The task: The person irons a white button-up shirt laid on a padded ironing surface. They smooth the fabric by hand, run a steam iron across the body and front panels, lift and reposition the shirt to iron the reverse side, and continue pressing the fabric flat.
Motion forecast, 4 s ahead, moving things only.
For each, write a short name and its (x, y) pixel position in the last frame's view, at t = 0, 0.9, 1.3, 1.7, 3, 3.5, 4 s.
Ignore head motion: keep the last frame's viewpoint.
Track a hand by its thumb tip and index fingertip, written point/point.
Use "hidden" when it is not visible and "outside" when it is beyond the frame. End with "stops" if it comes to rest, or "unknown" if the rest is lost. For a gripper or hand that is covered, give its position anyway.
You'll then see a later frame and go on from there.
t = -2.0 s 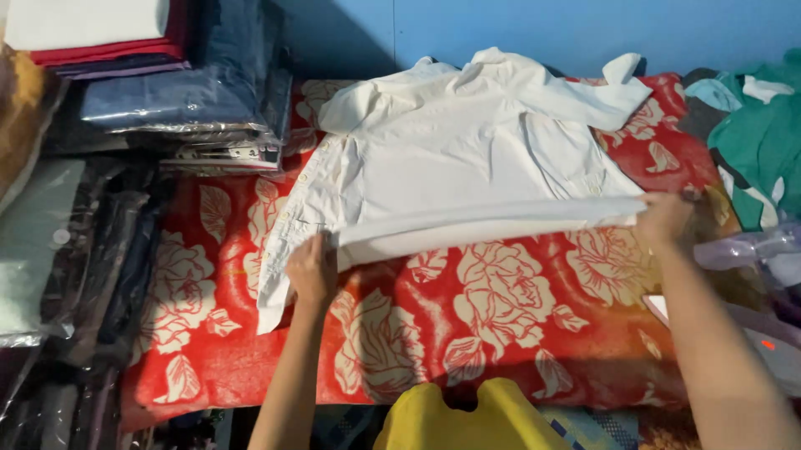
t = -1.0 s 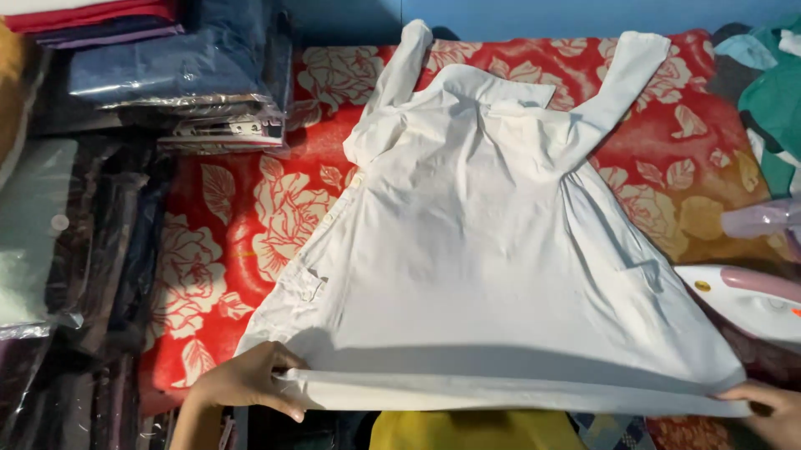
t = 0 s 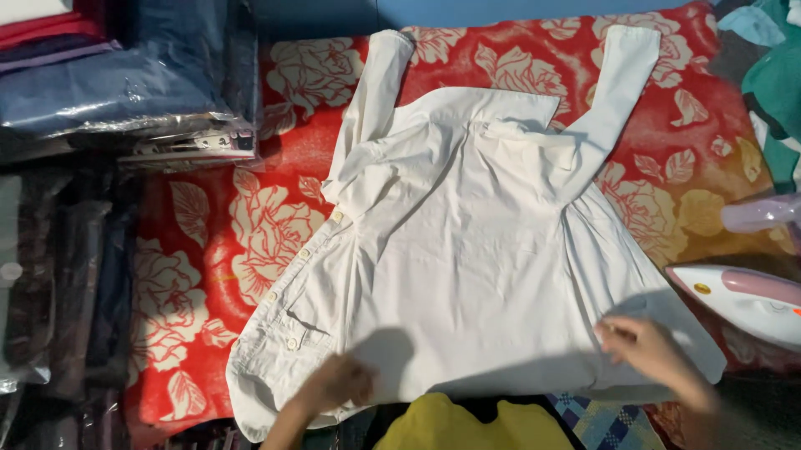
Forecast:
translucent purple spray bottle: (768, 212) (768, 212) (768, 212) (768, 212) (768, 212) (768, 212) (634, 269)
left hand: (361, 376)/(365, 394) (347, 182)/(334, 170) (355, 170)/(341, 156) (373, 162)/(366, 152) (465, 257)/(454, 221) (511, 358)/(531, 328) (418, 310)/(385, 277)
right hand: (596, 333)/(593, 340) (535, 127)/(554, 134) (518, 133)/(529, 136) (514, 128)/(523, 116) (523, 282)/(534, 255) (798, 198)/outside (619, 234)/(622, 203)

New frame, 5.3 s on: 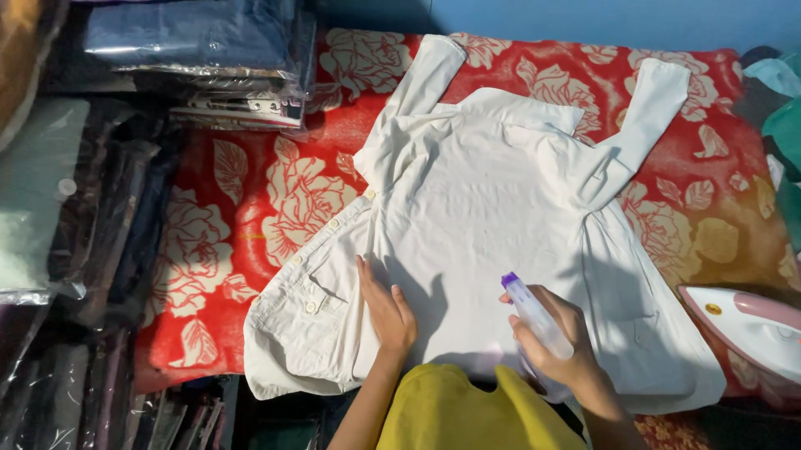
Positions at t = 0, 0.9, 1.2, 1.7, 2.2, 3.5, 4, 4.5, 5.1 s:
translucent purple spray bottle: (541, 333) (741, 241) stops
white and pink iron: (755, 330) (755, 330) (765, 337) (743, 369) (495, 264) (458, 236) (459, 250) (464, 252) (452, 254)
left hand: (393, 285)/(367, 260) (422, 288)/(408, 257) (439, 286)/(420, 252) (435, 288)/(416, 256) (435, 297)/(408, 262) (376, 267)/(370, 261) (373, 263)/(367, 256) (368, 264)/(364, 252) (368, 268)/(369, 260)
right hand: (521, 321)/(509, 310) (772, 204)/(800, 219) (756, 320)/(754, 303) (765, 337)/(785, 323) (481, 238)/(480, 219) (433, 227)/(426, 204) (436, 255)/(425, 231) (440, 237)/(437, 215) (423, 247)/(417, 224)

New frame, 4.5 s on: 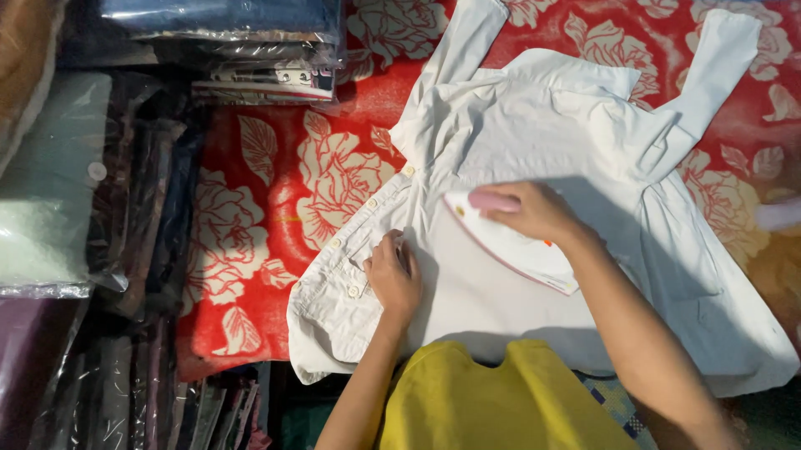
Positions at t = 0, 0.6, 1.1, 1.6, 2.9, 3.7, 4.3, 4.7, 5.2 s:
white and pink iron: (516, 238) (500, 239) (542, 212) (604, 264) (596, 229) (604, 237) (599, 203) (600, 204) (591, 226)
left hand: (404, 248)/(400, 236) (404, 252)/(405, 244) (412, 252)/(405, 239) (517, 255)/(493, 215) stops
right hand: (487, 221)/(481, 196) (468, 231)/(459, 206) (521, 175)/(523, 153) (615, 220)/(622, 221) (605, 180)/(613, 179) (625, 207)/(631, 184) (617, 168)/(623, 150) (615, 169)/(622, 152) (603, 198)/(604, 173)

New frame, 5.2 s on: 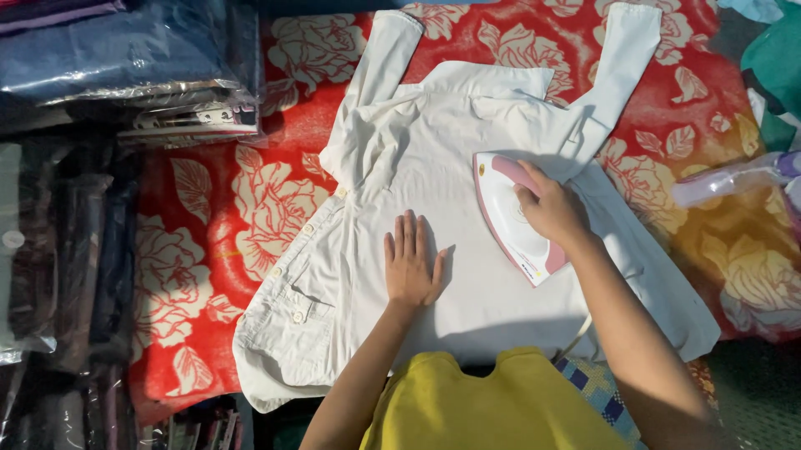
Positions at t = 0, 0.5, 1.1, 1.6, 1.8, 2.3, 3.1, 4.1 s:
white and pink iron: (518, 215) (507, 230) (493, 242) (541, 227) (543, 242) (502, 187) (473, 181) (463, 212)
left hand: (446, 252)/(421, 219) (444, 251)/(420, 219) (445, 251)/(420, 219) (443, 251)/(418, 220) (445, 251)/(420, 219) (446, 249)/(422, 218) (448, 250)/(423, 219) (431, 280)/(402, 239)
right hand: (518, 188)/(518, 164) (502, 205)/(499, 180) (488, 226)/(481, 197) (544, 195)/(553, 178) (549, 213)/(558, 195) (488, 156)/(504, 146) (449, 155)/(456, 141) (441, 191)/(450, 173)

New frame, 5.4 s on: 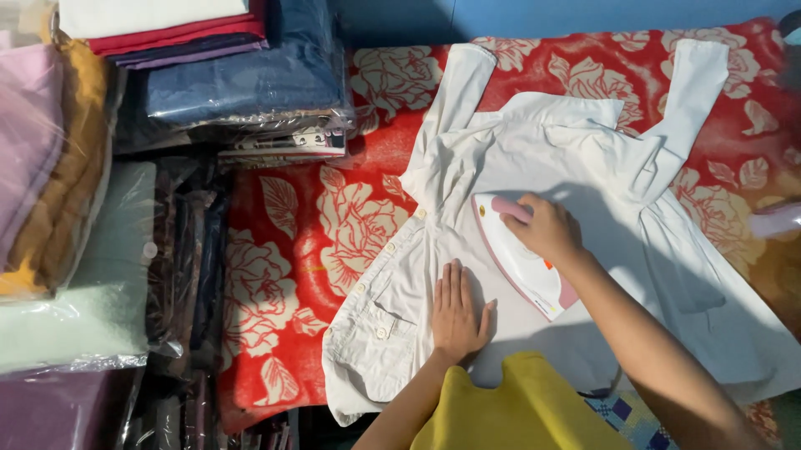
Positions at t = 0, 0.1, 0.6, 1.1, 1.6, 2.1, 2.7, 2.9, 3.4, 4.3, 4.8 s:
white and pink iron: (526, 252) (522, 237) (497, 225) (498, 222) (497, 222) (524, 251) (553, 262) (579, 230) (623, 266) (571, 216) (554, 200)
left hand: (494, 305)/(465, 270) (494, 305)/(464, 270) (486, 311)/(456, 269) (486, 310)/(458, 269) (492, 310)/(462, 269) (492, 275)/(476, 244) (493, 267)/(479, 233) (494, 265)/(481, 233) (494, 263)/(481, 232) (472, 241)/(463, 219) (432, 155)/(433, 152)
right hand: (505, 214)/(519, 202) (506, 200)/(522, 190) (491, 182)/(505, 180) (492, 174)/(504, 179) (488, 176)/(501, 182) (503, 216)/(517, 207) (533, 230)/(543, 213) (562, 194)/(578, 184) (618, 225)/(634, 220) (549, 194)/(551, 173) (530, 174)/(538, 157)

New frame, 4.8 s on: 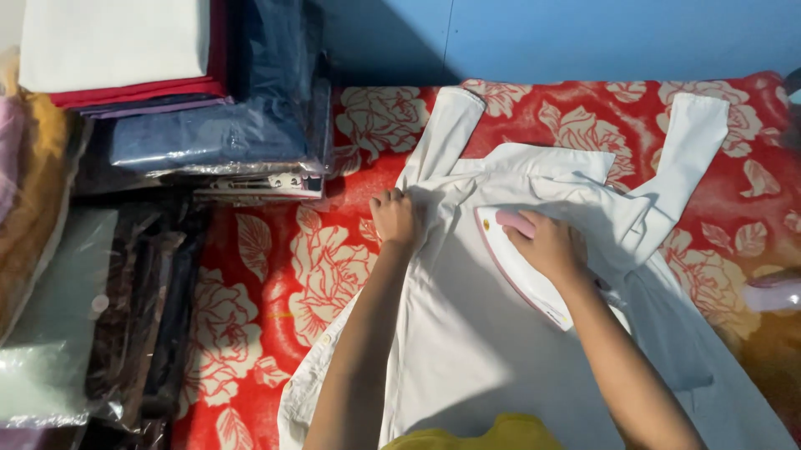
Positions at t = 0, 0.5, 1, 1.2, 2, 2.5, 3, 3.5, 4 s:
white and pink iron: (531, 262) (519, 251) (511, 244) (524, 265) (501, 293) (490, 290) (490, 291) (488, 280) (485, 288)
left hand: (411, 203)/(412, 199) (398, 184)/(401, 179) (421, 206)/(386, 195) (391, 216)/(387, 208) (397, 209)/(388, 214) stops
right hand: (507, 234)/(517, 215) (495, 226)/(497, 204) (486, 221)/(495, 202) (500, 242)/(507, 221) (476, 299)/(466, 274) (457, 287)/(453, 263) (460, 278)/(459, 256) (459, 270)/(460, 246) (454, 278)/(453, 254)

